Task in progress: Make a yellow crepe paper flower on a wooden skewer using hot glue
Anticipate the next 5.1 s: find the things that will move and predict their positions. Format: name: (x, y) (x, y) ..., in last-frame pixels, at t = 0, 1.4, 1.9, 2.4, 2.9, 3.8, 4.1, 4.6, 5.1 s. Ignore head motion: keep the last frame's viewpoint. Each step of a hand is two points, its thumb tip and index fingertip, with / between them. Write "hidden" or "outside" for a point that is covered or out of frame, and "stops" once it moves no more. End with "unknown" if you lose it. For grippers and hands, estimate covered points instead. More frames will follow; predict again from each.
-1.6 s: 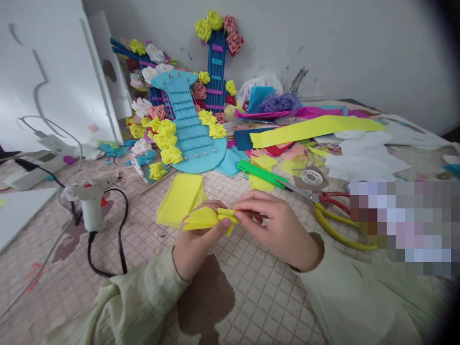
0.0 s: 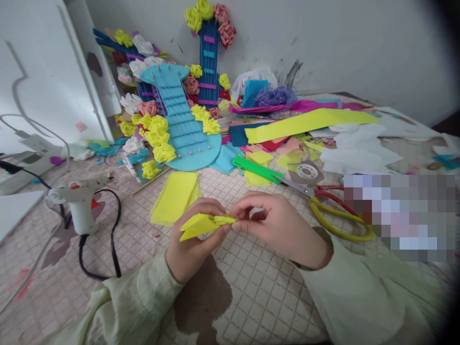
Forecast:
yellow crepe paper flower: (205, 224) (224, 226) (230, 224) (225, 226) (212, 207) (221, 199) (220, 204) (224, 213) (230, 221)
wooden skewer: (253, 221) hidden hidden hidden hidden (263, 174) (262, 185) (260, 203) (264, 207)
left hand: (228, 227)/(225, 218) (233, 238)/(232, 217) (228, 234)/(231, 219) (230, 238)/(233, 216) (223, 220)/(220, 207) (229, 206)/(235, 186) (220, 212)/(229, 194) (219, 208)/(228, 205) (224, 216)/(228, 206)
right hand: (233, 224)/(231, 220) (230, 234)/(229, 219) (217, 238)/(215, 220) (248, 150)/(245, 153) (229, 180)/(229, 176) (241, 201)/(238, 192) (239, 210)/(243, 209) (231, 218)/(237, 215) (232, 214)/(239, 209)

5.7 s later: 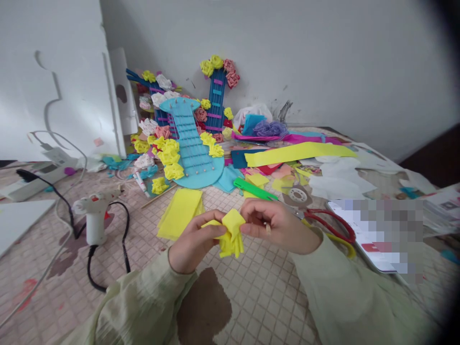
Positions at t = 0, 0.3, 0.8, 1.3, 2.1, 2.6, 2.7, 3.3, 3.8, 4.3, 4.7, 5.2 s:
yellow crepe paper flower: (229, 233) (227, 232) (219, 224) (216, 223) (218, 231) (219, 234) (219, 234) (223, 234) (221, 233) (221, 228) stops
wooden skewer: (267, 227) (266, 228) (258, 230) (245, 226) (225, 220) (228, 219) (228, 219) (240, 220) (240, 221) (241, 221) (243, 220) (246, 223)
left hand: (227, 228)/(228, 228) (228, 225)/(226, 219) (230, 230)/(229, 227) (227, 225)/(227, 222) (229, 223)/(231, 224) (229, 222)/(232, 225) (228, 222)/(231, 225) (232, 227)/(234, 225) (229, 226)/(234, 223) (227, 223)/(229, 211) stops
right hand: (240, 230)/(251, 229) (239, 228)/(249, 228) (234, 227)/(242, 229) (243, 220)/(231, 203) (242, 222)/(226, 218) (242, 223)/(227, 222) (241, 223)/(227, 220) (235, 222)/(232, 212) (234, 224)/(228, 210) (234, 224)/(229, 209) (235, 223)/(231, 211) (235, 222)/(234, 227)

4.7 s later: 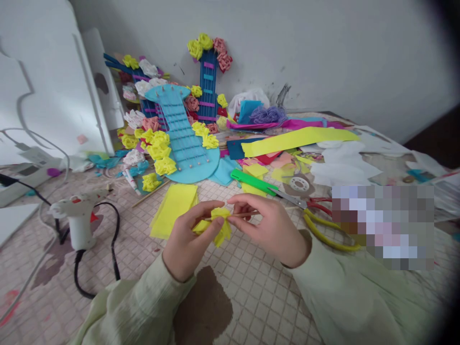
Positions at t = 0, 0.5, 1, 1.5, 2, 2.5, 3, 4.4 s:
yellow crepe paper flower: (216, 225) (218, 225) (218, 226) (219, 223) (222, 225) (222, 218) (219, 213) (212, 216)
wooden skewer: (240, 215) (244, 218) (246, 221) (246, 218) (245, 218) (245, 217) (249, 211) (238, 218)
left hand: (222, 217)/(224, 207) (225, 224)/(226, 205) (227, 228)/(229, 207) (228, 225)/(226, 201) (219, 216)/(221, 200) (219, 215)/(219, 199) (226, 220)/(218, 193) (212, 214)/(214, 201)
right hand: (232, 218)/(227, 205) (231, 218)/(231, 223) (230, 221)/(234, 225) (231, 221)/(231, 220) (231, 221)/(235, 217) (231, 220)/(236, 217) (233, 214)/(236, 209) (229, 222)/(226, 217)

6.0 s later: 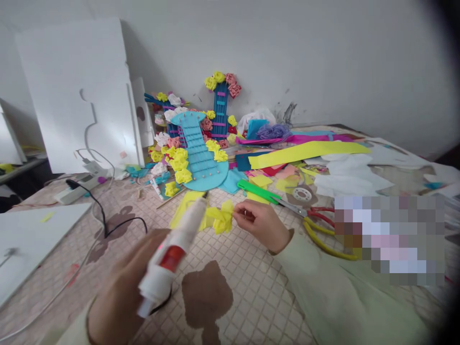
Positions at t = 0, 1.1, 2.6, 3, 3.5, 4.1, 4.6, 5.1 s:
white hot glue gun: (172, 251) (213, 257) (206, 253) (203, 252) (157, 226) (125, 208) (130, 208) (130, 208)
left hand: (180, 266)/(190, 246) (198, 269)/(206, 257) (193, 269)/(201, 253) (191, 266)/(199, 253) unknown

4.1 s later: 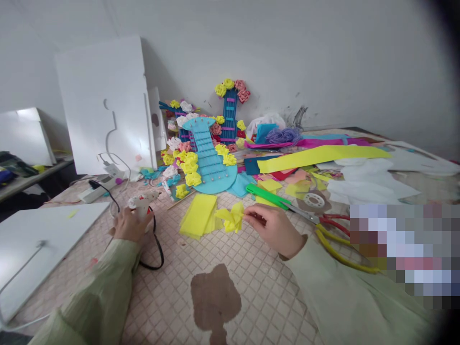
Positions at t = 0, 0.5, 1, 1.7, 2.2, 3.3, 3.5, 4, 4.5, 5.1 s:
yellow crepe paper flower: (231, 218) (225, 223) (225, 221) (221, 227) (221, 227) (217, 225) (217, 223) (208, 215) (226, 232) (222, 229)
wooden skewer: (251, 216) (249, 218) (249, 220) (244, 224) (245, 226) (241, 231) (240, 228) (239, 219) (249, 221) (242, 222)
left hand: (150, 210)/(135, 207) (228, 235)/(221, 214) (231, 224)/(231, 222) (227, 230)/(226, 224) (226, 230)/(224, 223) (226, 227)/(224, 222) (224, 224)/(222, 219) (214, 215)/(208, 212) (235, 232)/(232, 230) (230, 230)/(228, 228)
right hand: (246, 216)/(243, 219) (242, 221)/(241, 221) (240, 222)/(239, 223) (237, 226)/(236, 226) (238, 227)/(240, 231) (237, 227)/(236, 236) (237, 227)/(231, 230) (244, 220)/(238, 210) (238, 232)/(242, 235) (237, 227)/(242, 232)

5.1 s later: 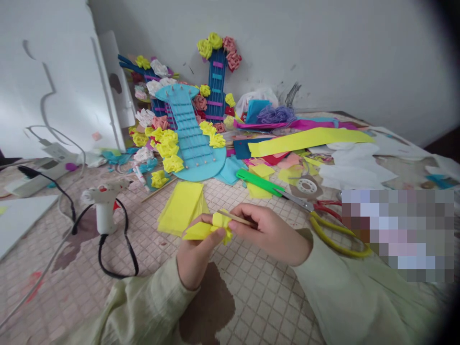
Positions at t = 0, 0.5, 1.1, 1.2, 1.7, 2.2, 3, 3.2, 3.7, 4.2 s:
wooden skewer: (236, 218) (236, 218) (232, 220) (231, 220) (233, 222) (227, 221) (251, 231) (240, 224) (241, 223) (241, 218)
left hand: (222, 228)/(219, 225) (222, 225)/(220, 226) (216, 222)/(216, 218) (217, 222)/(216, 217) (222, 223)/(221, 220) (222, 223)/(221, 223) (224, 224)/(223, 218) (224, 225)/(222, 217) (224, 224)/(221, 214) (226, 227)/(222, 223)
right hand: (231, 225)/(237, 231) (231, 227)/(247, 233) (236, 223)/(236, 231) (235, 222)/(234, 228) (233, 227)/(224, 220) (233, 228)/(221, 224) (231, 224)/(228, 231) (231, 225)/(228, 227) (231, 224)/(225, 219) (233, 220)/(227, 218)

